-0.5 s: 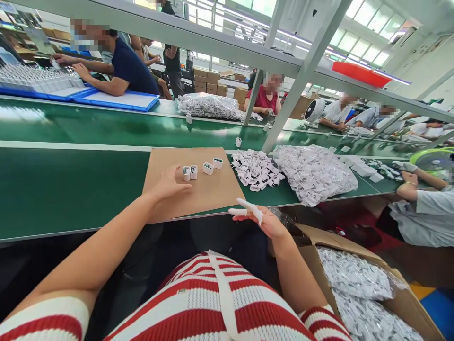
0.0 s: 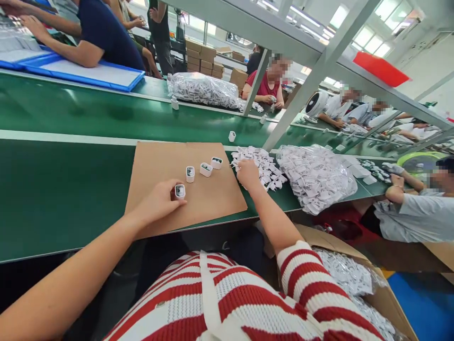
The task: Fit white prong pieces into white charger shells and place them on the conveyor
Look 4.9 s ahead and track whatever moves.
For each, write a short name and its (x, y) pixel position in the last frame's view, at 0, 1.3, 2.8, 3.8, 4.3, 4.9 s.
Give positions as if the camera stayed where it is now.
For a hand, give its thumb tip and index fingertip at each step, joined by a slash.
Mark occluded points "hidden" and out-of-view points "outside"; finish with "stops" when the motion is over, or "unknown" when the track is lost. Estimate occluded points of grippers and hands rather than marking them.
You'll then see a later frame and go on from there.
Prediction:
white charger shell: (180, 191) (193, 202) (187, 204) (151, 130) (144, 127) (144, 127)
white charger shell: (232, 136) (232, 136) (232, 136) (232, 136) (164, 127) (195, 194)
white prong piece: hidden (215, 195) (181, 198) (150, 124) (142, 121) (142, 121)
white prong piece: hidden hidden hidden hidden (235, 179) (223, 192)
left hand: (186, 200)/(184, 188) (200, 209)/(198, 202) (197, 208)/(197, 205) (158, 135)/(151, 131) (173, 129)/(160, 132) (194, 200)/(190, 196)
right hand: (240, 171)/(236, 171) (218, 195)/(219, 187) (202, 201)/(200, 207) (238, 182)/(236, 179) (235, 175)/(235, 174) (223, 193)/(222, 183)

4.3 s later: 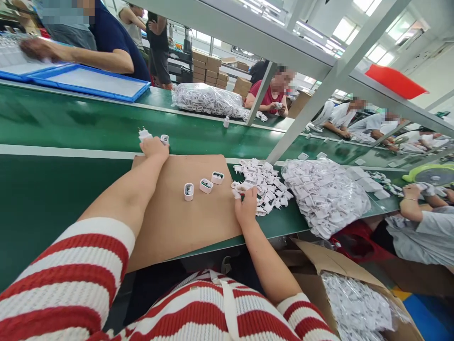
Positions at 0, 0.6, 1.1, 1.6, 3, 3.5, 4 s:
white charger shell: (165, 140) (196, 220) (195, 227) (190, 231) hidden (72, 152) (72, 152)
white prong piece: (238, 192) (225, 212) (213, 219) (188, 227) hidden (64, 145) (64, 145)
white prong piece: hidden hidden hidden hidden (248, 181) (241, 188) (234, 195)
left hand: (174, 141)/(161, 144) (193, 223)/(189, 218) (205, 229)/(203, 219) (204, 230)/(202, 223) unknown
right hand: (239, 192)/(238, 191) (226, 212)/(224, 201) (221, 216)/(220, 212) (206, 222)/(201, 224) (246, 173)/(249, 167) unknown

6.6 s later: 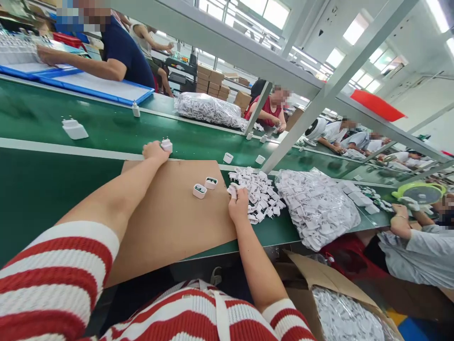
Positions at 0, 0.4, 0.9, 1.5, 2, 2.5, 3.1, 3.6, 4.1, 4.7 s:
white charger shell: (167, 148) (90, 141) stops
white charger shell: (199, 191) (202, 191) (206, 226) (204, 228) (205, 230) (203, 226) (155, 144) (89, 146) stops
white charger shell: (228, 158) (228, 158) (228, 158) (228, 158) (228, 158) (228, 158) (228, 158) (171, 152) (190, 235) (186, 234)
white prong piece: (167, 142) (84, 133) stops
white prong piece: (233, 191) (232, 199) (203, 229) (196, 230) (201, 230) (204, 223) (152, 138) (84, 138) stops
white prong piece: hidden hidden hidden hidden hidden hidden hidden (231, 190) (213, 223) (184, 233)
left hand: (175, 152)/(164, 144) (203, 198)/(201, 188) (210, 229)/(207, 223) (209, 229)/(207, 223) (210, 228)/(207, 223) (204, 220)/(203, 206) (163, 151)/(154, 138) (176, 149)/(174, 147) (200, 233)/(200, 215) (197, 236)/(196, 231)
right hand: (235, 194)/(231, 188) (229, 191)/(227, 187) (212, 216)/(211, 210) (212, 222)/(206, 220) (211, 223)/(206, 218) (221, 197)/(221, 186) (231, 175)/(229, 172) (232, 188)/(230, 184) (212, 215)/(212, 206) (200, 228)/(195, 232)

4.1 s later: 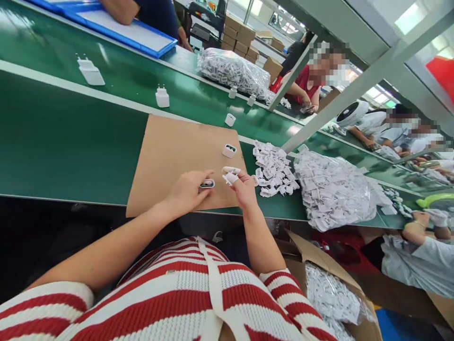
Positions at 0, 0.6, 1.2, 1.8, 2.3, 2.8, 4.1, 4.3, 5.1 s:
white charger shell: (206, 184) (200, 184) (196, 184) (197, 182) (177, 79) (117, 65) stops
white charger shell: (230, 120) (230, 120) (230, 120) (230, 120) (230, 120) (182, 100) (210, 186) (211, 187) (196, 148)
white prong piece: (230, 177) (195, 177) (188, 177) (196, 174) (176, 74) (112, 54) stops
white prong piece: hidden hidden hidden hidden hidden (241, 161) (215, 182) (216, 183) (196, 143)
left hand: (212, 190)/(214, 175) (209, 192)/(208, 188) (208, 192)/(207, 191) (204, 189)/(203, 184) (177, 103)/(171, 99) (179, 107)/(186, 101) (212, 190)/(210, 188) (213, 191)/(212, 187) (202, 158)/(201, 151)
right hand: (227, 175)/(226, 168) (213, 185)/(208, 187) (213, 185)/(209, 192) (222, 170)/(221, 158) (257, 163)/(253, 158) (247, 162)/(245, 153) (222, 189)/(212, 187) (222, 187)/(213, 191) (248, 164)/(249, 159)

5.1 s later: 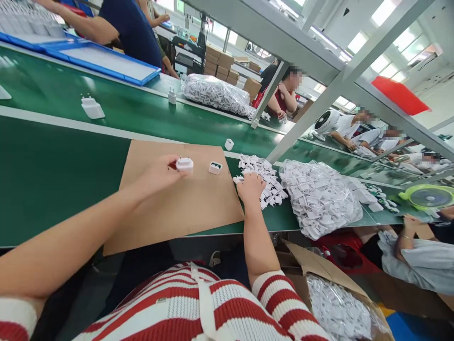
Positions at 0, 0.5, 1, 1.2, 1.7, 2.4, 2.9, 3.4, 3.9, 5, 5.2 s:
white charger shell: (215, 168) (215, 168) (215, 168) (215, 168) (215, 168) (215, 168) (215, 168) (215, 168) (215, 168) (205, 203) (204, 204)
white charger shell: (184, 167) (173, 127) (155, 123) stops
white charger shell: (228, 144) (228, 144) (226, 131) (228, 132) (211, 185) (190, 205) (190, 204) (191, 188) (184, 123) (159, 126) (159, 126)
white prong piece: (184, 161) (173, 123) (154, 117) stops
white prong piece: hidden (241, 167) (242, 165) (246, 165) (245, 173) (188, 202) (189, 200) (191, 182) (184, 120) (159, 118) (159, 118)
white prong piece: hidden hidden hidden hidden hidden hidden hidden hidden (240, 185) (223, 195) (211, 200)
left hand: (189, 179)/(188, 172) (192, 122)/(177, 124) (217, 140)/(219, 132) (220, 138)/(219, 133) (207, 189)/(205, 183) (196, 208)/(196, 204) (198, 207)/(196, 204) (192, 191)/(191, 183) (189, 121)/(179, 129) (212, 211)/(209, 194) (209, 210)/(208, 203)
right hand: (236, 179)/(237, 174) (230, 174)/(236, 169) (229, 170)/(233, 166) (231, 170)/(238, 166) (236, 175)/(236, 165) (199, 203)/(193, 202) (204, 204)/(195, 203) (230, 191)/(233, 184) (237, 184)/(241, 185) (223, 197)/(220, 192) (216, 202)/(209, 199)

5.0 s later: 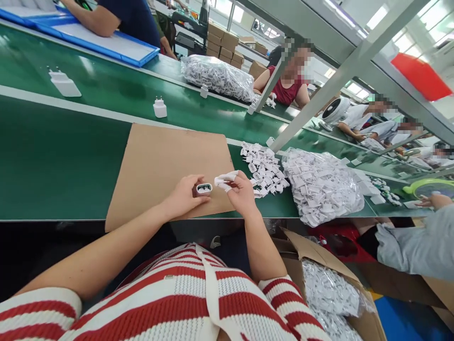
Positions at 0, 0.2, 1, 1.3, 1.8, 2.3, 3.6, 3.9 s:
white charger shell: (204, 189) (203, 191) (204, 191) (204, 191) (203, 190) hidden (208, 207) (204, 199)
white prong piece: (222, 182) (210, 186) (206, 187) (205, 186) (204, 186) (201, 186) (222, 205) (217, 198)
left hand: (210, 197)/(208, 181) (207, 196)/(207, 190) (206, 197)/(205, 192) stops
right hand: (221, 184)/(219, 179) (214, 189)/(207, 185) (211, 191)/(201, 185) (212, 191)/(202, 191) (213, 190)/(202, 193) (209, 191)/(201, 192) (220, 210)/(226, 199) (219, 202)/(223, 188)

